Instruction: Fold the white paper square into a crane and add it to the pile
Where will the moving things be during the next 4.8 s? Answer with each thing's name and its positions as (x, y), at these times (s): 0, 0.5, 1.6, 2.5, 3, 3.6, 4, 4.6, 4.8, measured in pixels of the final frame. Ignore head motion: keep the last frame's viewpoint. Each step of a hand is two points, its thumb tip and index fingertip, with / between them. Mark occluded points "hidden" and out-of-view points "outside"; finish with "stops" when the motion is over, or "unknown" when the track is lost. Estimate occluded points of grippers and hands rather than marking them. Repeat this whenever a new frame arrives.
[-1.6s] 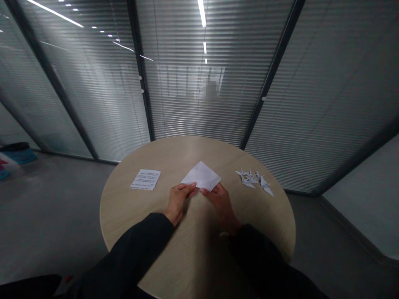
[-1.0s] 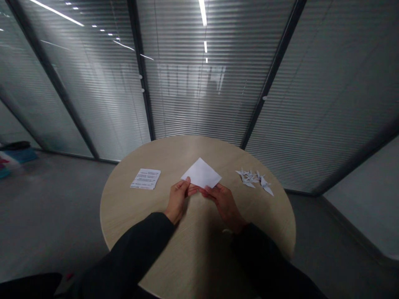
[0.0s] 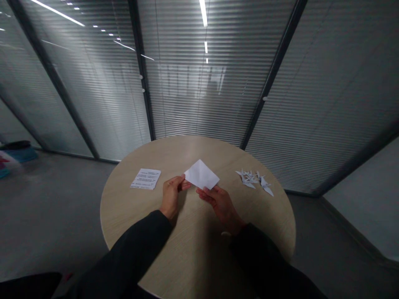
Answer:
folded white origami paper: (201, 174) (201, 177) (197, 192) (192, 194) (195, 195) (196, 198) (193, 200) stops
left hand: (188, 174)/(190, 178) (192, 176)/(192, 178) (193, 180)/(192, 182) (194, 180)/(192, 184) (199, 184)/(195, 184) (201, 185)/(198, 182) (199, 181)/(197, 184) (195, 179)/(194, 181) (194, 179)/(193, 182)
right hand: (205, 187)/(201, 185) (201, 190)/(197, 186) (205, 188)/(203, 182) (200, 198)/(191, 189) (196, 194)/(196, 194) (194, 199)/(194, 198) (192, 201)/(193, 202) (192, 204)/(191, 203) (191, 205)/(191, 204)

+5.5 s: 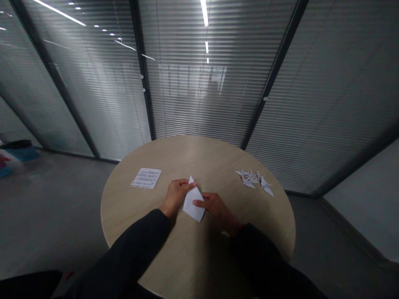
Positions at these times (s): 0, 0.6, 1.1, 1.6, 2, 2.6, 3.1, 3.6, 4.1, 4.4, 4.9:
folded white origami paper: (194, 202) (194, 201) (193, 201) (196, 205) (193, 199) (190, 193) (191, 193) (195, 190) (199, 195) stops
left hand: (198, 183)/(194, 187) (201, 185)/(195, 188) (199, 187)/(193, 189) (201, 189)/(195, 191) (199, 186)/(192, 188) (194, 180)/(188, 183) (193, 178)/(189, 181) (193, 179)/(188, 172) (196, 183)/(190, 172) (198, 191)/(197, 182) (198, 192)/(197, 194)
right hand: (193, 202)/(192, 202) (193, 201)/(193, 201) (195, 196)/(194, 198) (198, 193)/(196, 197) (198, 192)/(196, 196) (199, 192)/(196, 196) (201, 190)/(199, 194) (203, 192)/(201, 187) (206, 187)/(202, 185) (204, 187)/(202, 188) (203, 189)/(204, 180)

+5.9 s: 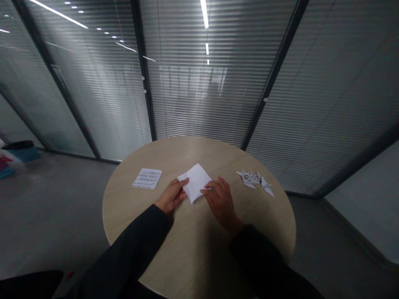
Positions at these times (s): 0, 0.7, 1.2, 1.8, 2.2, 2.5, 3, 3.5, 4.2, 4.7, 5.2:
folded white origami paper: (195, 182) (194, 179) (197, 177) (202, 178) (202, 180) (204, 180) (208, 178) (209, 178) (209, 178) (207, 179) (205, 179)
left hand: (190, 181)/(192, 179) (187, 180)/(190, 177) (190, 179)/(192, 175) (204, 187)/(202, 180) (202, 187)/(198, 185) (202, 187)/(197, 184) (196, 181)/(194, 177) (194, 179)/(194, 176) (191, 178)/(189, 171) (201, 183)/(200, 188) (206, 186)/(204, 189)
right hand: (205, 192)/(201, 192) (198, 198)/(194, 197) (204, 189)/(205, 190) (207, 186)/(212, 188) unknown

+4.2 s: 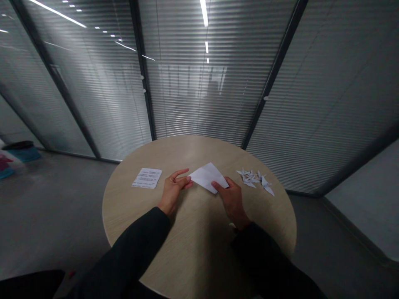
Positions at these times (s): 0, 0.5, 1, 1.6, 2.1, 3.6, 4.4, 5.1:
folded white origami paper: (209, 177) (207, 178) (206, 178) (204, 179) (204, 181) (202, 191) (201, 195) (195, 197)
left hand: (191, 177)/(189, 170) (201, 183)/(200, 187) (206, 186)/(205, 188) (202, 185)/(200, 188) (207, 193)/(204, 194) (196, 181)/(196, 185) (196, 181)/(196, 186) (192, 178)/(190, 186)
right hand: (213, 181)/(215, 182) (209, 183)/(213, 184) (209, 184)/(212, 186) (205, 188)/(206, 184) (205, 188)/(205, 184) (199, 199)/(198, 194) (208, 187)/(204, 183) (205, 198)/(196, 187)

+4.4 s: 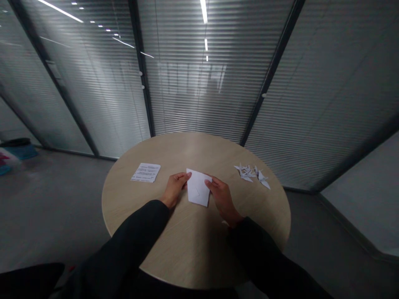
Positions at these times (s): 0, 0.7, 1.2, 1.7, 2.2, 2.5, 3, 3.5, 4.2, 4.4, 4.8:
right hand: (205, 180)/(202, 177) (202, 191)/(193, 180) (201, 193)/(191, 180) (198, 186)/(196, 187) (195, 188)/(195, 191) (193, 193)/(194, 192) stops

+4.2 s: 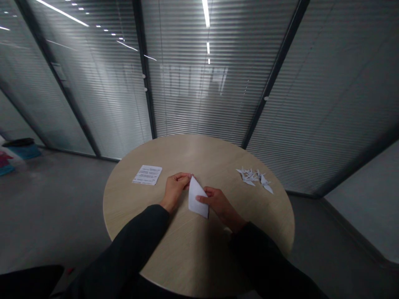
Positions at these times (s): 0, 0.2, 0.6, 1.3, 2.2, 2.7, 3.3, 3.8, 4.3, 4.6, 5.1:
left hand: (194, 175)/(194, 177) (196, 175)/(196, 179) (195, 175)/(194, 180) (192, 174)/(188, 183) (201, 181)/(195, 186) (197, 180)/(192, 184) (198, 180)/(193, 183) (201, 184)/(196, 186) (203, 184)/(198, 187) (202, 183)/(197, 187) (197, 179)/(194, 182)
right hand: (196, 198)/(197, 196) (196, 198)/(198, 197) (195, 199)/(197, 197) (193, 201)/(194, 199) (195, 198)/(197, 197) (198, 195)/(198, 200) (198, 198)/(197, 200) (199, 191)/(199, 197) stops

